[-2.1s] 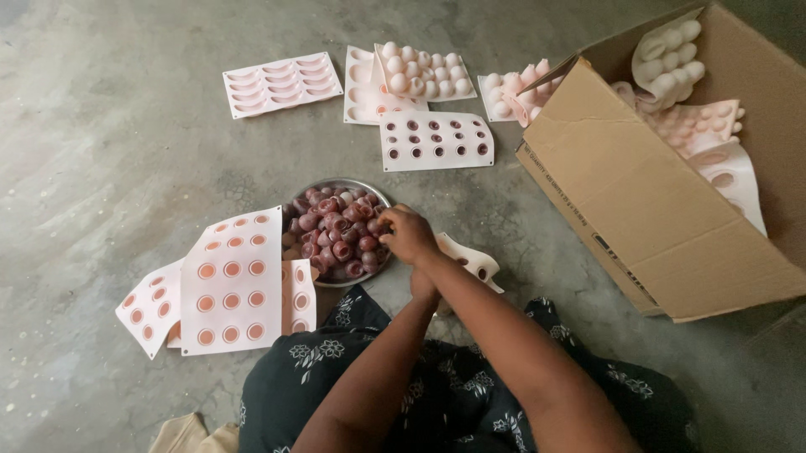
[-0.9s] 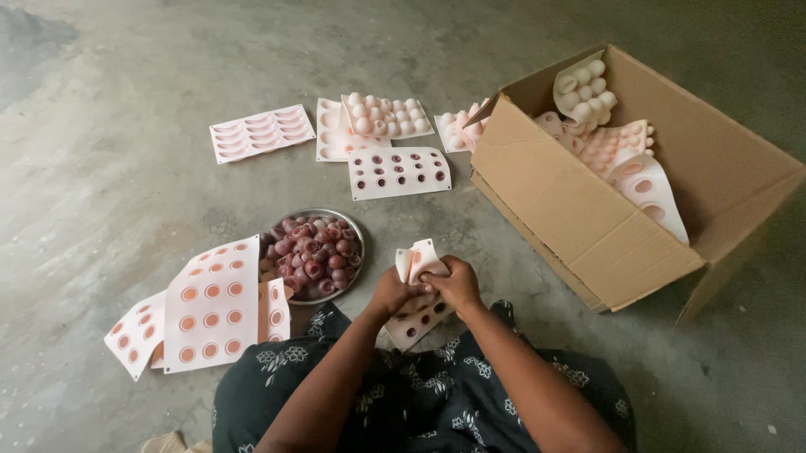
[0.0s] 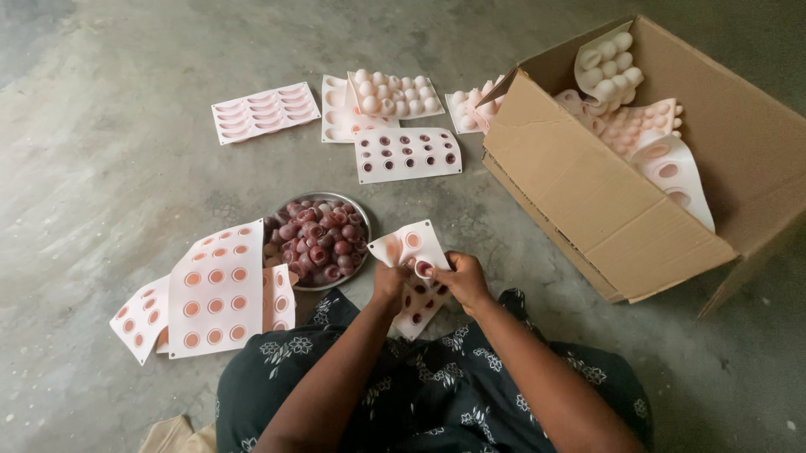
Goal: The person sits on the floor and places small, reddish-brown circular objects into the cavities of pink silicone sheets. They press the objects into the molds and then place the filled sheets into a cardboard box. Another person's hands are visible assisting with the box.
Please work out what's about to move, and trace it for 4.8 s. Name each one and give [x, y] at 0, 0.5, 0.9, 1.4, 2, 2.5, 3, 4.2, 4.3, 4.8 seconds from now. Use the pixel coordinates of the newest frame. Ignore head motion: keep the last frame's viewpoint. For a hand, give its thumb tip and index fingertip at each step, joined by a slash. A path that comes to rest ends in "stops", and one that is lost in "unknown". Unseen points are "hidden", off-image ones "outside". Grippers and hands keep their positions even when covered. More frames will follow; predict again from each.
pale pink silicone mold with round cavities: [418, 279] [420, 282] [412, 272] [417, 280] [407, 271] [390, 202] [347, 188] [416, 257] [417, 247] [439, 249]
left hand: [413, 261]/[410, 247] [419, 269]/[424, 266] [403, 262]/[392, 241] [421, 267]/[419, 264] [404, 261]/[394, 258] [401, 217]/[392, 201] [362, 201]/[351, 191] [394, 225]/[399, 217] [390, 224]/[394, 219] [414, 247]/[418, 250]
right hand: [427, 270]/[429, 266] [436, 273]/[432, 266] [423, 263]/[442, 250] [426, 269]/[433, 264] [429, 261]/[431, 263] [380, 310]/[386, 302] [310, 284]/[308, 281] [426, 253]/[430, 236] [430, 250]/[435, 233] [456, 234]/[472, 222]

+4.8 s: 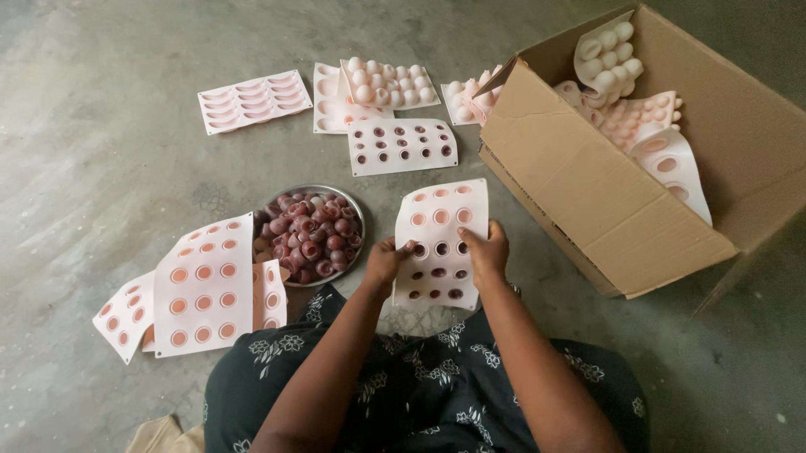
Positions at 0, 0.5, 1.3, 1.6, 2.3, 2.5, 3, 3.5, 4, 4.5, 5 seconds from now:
pale pink silicone mold with round cavities: [440, 245] [424, 240] [414, 249] [405, 255] [413, 283] [425, 293] [428, 256] [427, 259] [420, 255] [428, 254] [427, 250]
small reddish-brown hollow ball: [418, 250] [412, 256] [414, 263] [414, 258] [403, 241] [367, 233] [342, 217] hidden hidden hidden hidden
left hand: [414, 243]/[418, 247] [405, 241]/[409, 242] [410, 244]/[417, 246] [407, 244]/[414, 247] [409, 269]/[395, 264] [417, 268]/[403, 261] [426, 272]/[419, 263] [421, 264]/[418, 257] [413, 237]/[413, 228] [430, 256]/[428, 247] [419, 247]/[422, 245]
right hand: [457, 230]/[473, 217] [408, 260]/[423, 250] [409, 273]/[429, 260] [408, 262]/[422, 247] [403, 250]/[404, 236] [365, 240]/[366, 227] [331, 226]/[332, 206] [343, 240]/[340, 223] [450, 247]/[473, 224] [442, 245]/[448, 227] [437, 249]/[443, 229]

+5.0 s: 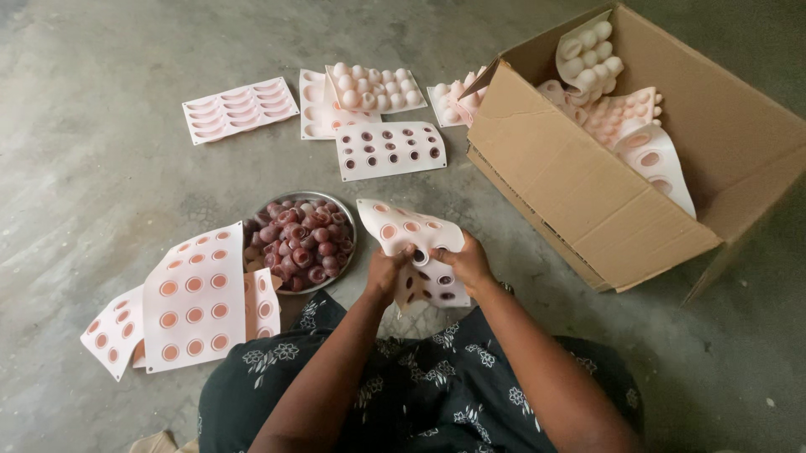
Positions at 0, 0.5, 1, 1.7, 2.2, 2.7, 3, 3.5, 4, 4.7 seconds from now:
pale pink silicone mold with round cavities: [419, 252] [419, 256] [398, 246] [409, 269] [405, 263] [404, 264] [403, 260] [403, 254] [404, 258] [416, 258]
small reddish-brown hollow ball: [419, 255] [418, 259] [412, 259] [417, 277] [410, 273] [417, 259] [418, 258] [415, 254] [414, 251] [336, 226]
left hand: [411, 249]/[415, 247] [408, 249]/[410, 244] [404, 247]/[405, 245] [411, 265]/[411, 273] [406, 255]/[411, 255] [403, 252]/[404, 248] [414, 261]/[413, 252] [405, 252]/[403, 247] [400, 250]/[399, 244] [416, 251]/[405, 242]
right hand: [429, 251]/[435, 231] [426, 254]/[438, 230] [408, 270]/[420, 252] [410, 285]/[425, 267] [403, 287]/[421, 266] [412, 264]/[421, 252] [416, 261]/[422, 249] [413, 262]/[417, 246] [416, 260]/[417, 243] [338, 235]/[331, 216]

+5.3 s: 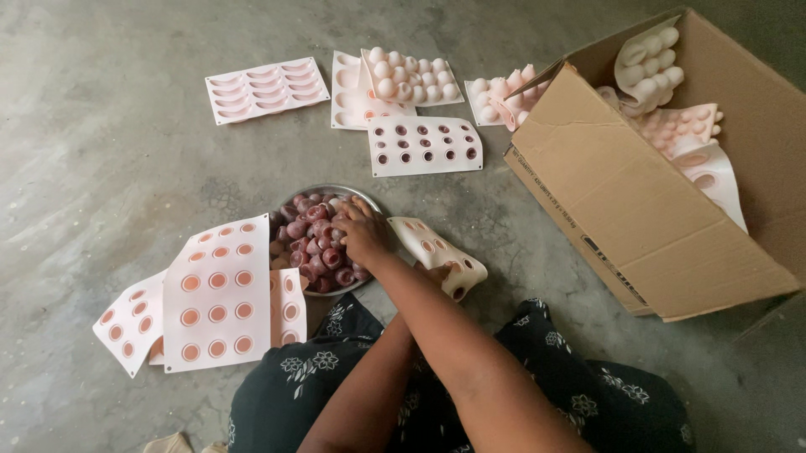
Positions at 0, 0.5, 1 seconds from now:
pale pink silicone mold with round cavities: [437, 255] [443, 270] [455, 277]
right hand: [343, 243]/[332, 226] [458, 243]/[450, 226] [478, 263]/[476, 258]

